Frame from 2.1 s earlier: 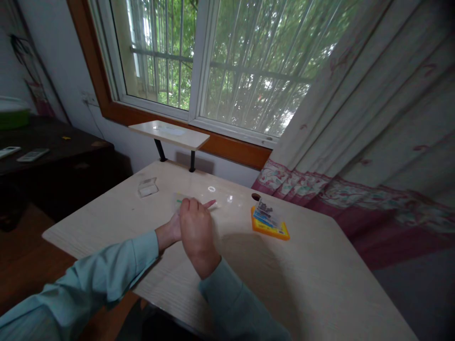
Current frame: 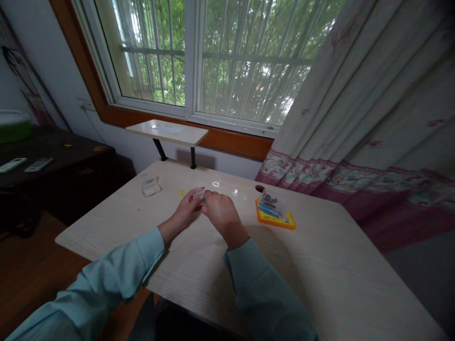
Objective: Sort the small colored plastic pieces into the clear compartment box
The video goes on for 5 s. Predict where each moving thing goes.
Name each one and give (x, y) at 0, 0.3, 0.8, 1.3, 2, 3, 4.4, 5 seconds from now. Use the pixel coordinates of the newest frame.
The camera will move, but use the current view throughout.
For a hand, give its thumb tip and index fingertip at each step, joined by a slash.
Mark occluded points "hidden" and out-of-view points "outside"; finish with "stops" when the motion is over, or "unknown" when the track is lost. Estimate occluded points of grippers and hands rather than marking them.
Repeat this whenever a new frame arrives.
small clear plastic box: (199, 196) (207, 197) (203, 196) (204, 204) (184, 181) (179, 183) (190, 187) (180, 178)
green plastic pieces: (205, 200) (204, 200) (203, 199) (202, 207) (179, 187) (177, 187) (189, 195) (189, 195)
left hand: (203, 197)/(204, 189) (200, 194)/(207, 190) (188, 184)/(204, 184) (192, 191)/(211, 195) (178, 177)/(180, 176) (180, 190)/(176, 175) (186, 194)/(188, 178) (176, 178)/(173, 173)
right hand: (207, 203)/(206, 198) (208, 196)/(207, 192) (221, 183)/(218, 186) (223, 195)/(222, 192) (213, 188)/(219, 183) (215, 189)/(215, 187) stops

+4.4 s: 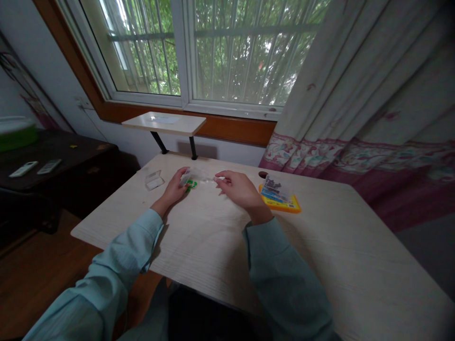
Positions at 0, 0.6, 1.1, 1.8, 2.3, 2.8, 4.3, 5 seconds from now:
small clear plastic box: (192, 178) (181, 170) (178, 172) (174, 174) (178, 171) (181, 171) (183, 166) (183, 166)
small clear plastic box: (276, 187) (276, 187) (276, 187) (276, 187) (276, 187) (278, 185) (196, 186) (197, 187)
brown plastic pieces: (274, 185) (274, 185) (274, 185) (274, 185) (274, 185) (273, 185) (199, 188) (198, 189)
left hand: (189, 185)/(189, 169) (178, 169)/(174, 165) unknown
right hand: (216, 180)/(215, 178) (216, 180)/(215, 178) (216, 179)/(215, 178) (216, 182)/(215, 180) (221, 181)/(220, 180) (279, 194)/(286, 176) (207, 195)/(202, 192) (207, 190)/(206, 186)

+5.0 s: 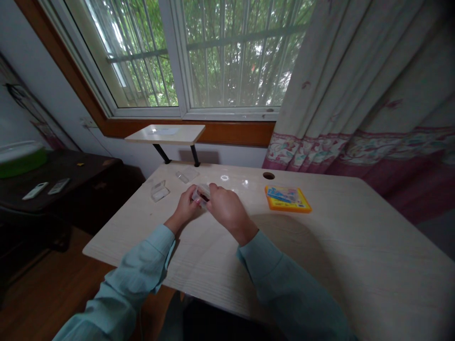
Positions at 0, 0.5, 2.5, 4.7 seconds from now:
small clear plastic box: (202, 195) (210, 194) (185, 184) (192, 182)
brown plastic pieces: (203, 197) (212, 196) (183, 185) (191, 197)
left hand: (202, 198)/(202, 197) (195, 184)/(208, 184) (183, 187)/(180, 175) (189, 190)/(186, 175)
right hand: (212, 198)/(211, 194) (226, 179)/(225, 182) (229, 176)/(230, 170) (230, 182)/(229, 178)

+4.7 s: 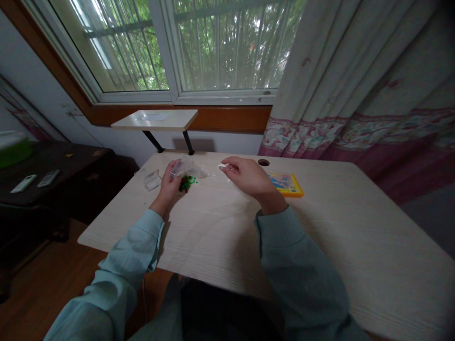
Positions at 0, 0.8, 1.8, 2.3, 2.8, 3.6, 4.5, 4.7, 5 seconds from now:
small clear plastic box: (185, 170) (185, 170) (178, 167) (133, 166) (132, 189) (136, 196) stops
small clear plastic box: (282, 183) (282, 183) (282, 183) (282, 183) (282, 183) (273, 178) (202, 183) (200, 185) (207, 185)
blue plastic pieces: (278, 183) (278, 183) (278, 183) (278, 183) (278, 183) (269, 180) (198, 186) (196, 186) (208, 187)
left hand: (183, 178)/(179, 163) (184, 179)/(180, 163) (179, 172)/(173, 160) (127, 168)/(118, 164) (122, 190)/(114, 184) (170, 167)/(158, 151) (209, 183)/(210, 171) (205, 179)/(207, 169) (203, 177)/(209, 170)
right hand: (222, 168)/(222, 164) (221, 169)/(220, 167) (223, 168)/(222, 166) (228, 166)/(226, 164) (264, 155)/(260, 153) (271, 180)/(272, 168) (213, 187)/(213, 185) (211, 183)/(212, 183) (214, 183)/(216, 184)

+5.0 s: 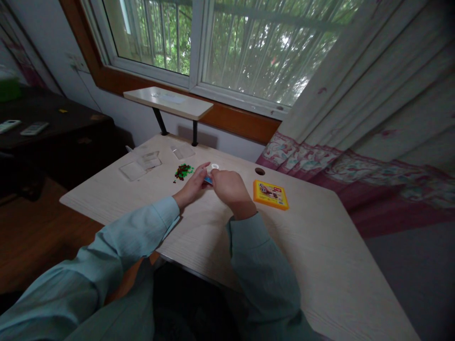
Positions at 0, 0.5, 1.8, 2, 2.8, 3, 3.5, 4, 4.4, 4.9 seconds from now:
small clear plastic box: (210, 176) (207, 176) (206, 176) (206, 177) (180, 157) (182, 159) (184, 158) (186, 158) stops
blue plastic pieces: (208, 179) (205, 178) (200, 180) (201, 180) (176, 162) (179, 166) (181, 169) (184, 173) stops
left hand: (205, 169)/(211, 164) (203, 167)/(210, 165) (192, 160)/(208, 163) (194, 161)/(208, 164) (167, 145)/(171, 144) (180, 154)/(174, 146) (184, 163)/(181, 148) (184, 166)/(185, 149) stops
right hand: (214, 177)/(215, 178) (207, 177)/(207, 177) (229, 173)/(230, 179) (229, 175)/(230, 181) (222, 175)/(223, 175) stops

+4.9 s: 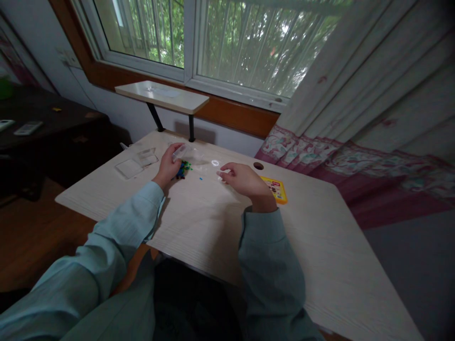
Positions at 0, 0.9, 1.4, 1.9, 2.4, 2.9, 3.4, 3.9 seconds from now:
small clear plastic box: (185, 154) (185, 154) (197, 169) (200, 170) (199, 171) (201, 166) (203, 167) (206, 166)
left hand: (178, 162)/(184, 146) (186, 156)/(184, 143) (183, 151)/(202, 156) (198, 170)/(205, 159) (192, 154)/(206, 160) (202, 165)/(203, 155) (208, 171)/(204, 158) (205, 167)/(205, 157)
right hand: (219, 173)/(220, 172) (218, 174)/(219, 168) (199, 191)/(199, 167) (200, 192)/(196, 173) (195, 183)/(202, 167) (210, 173)/(207, 167) (208, 174)/(208, 170) (214, 168)/(215, 165)

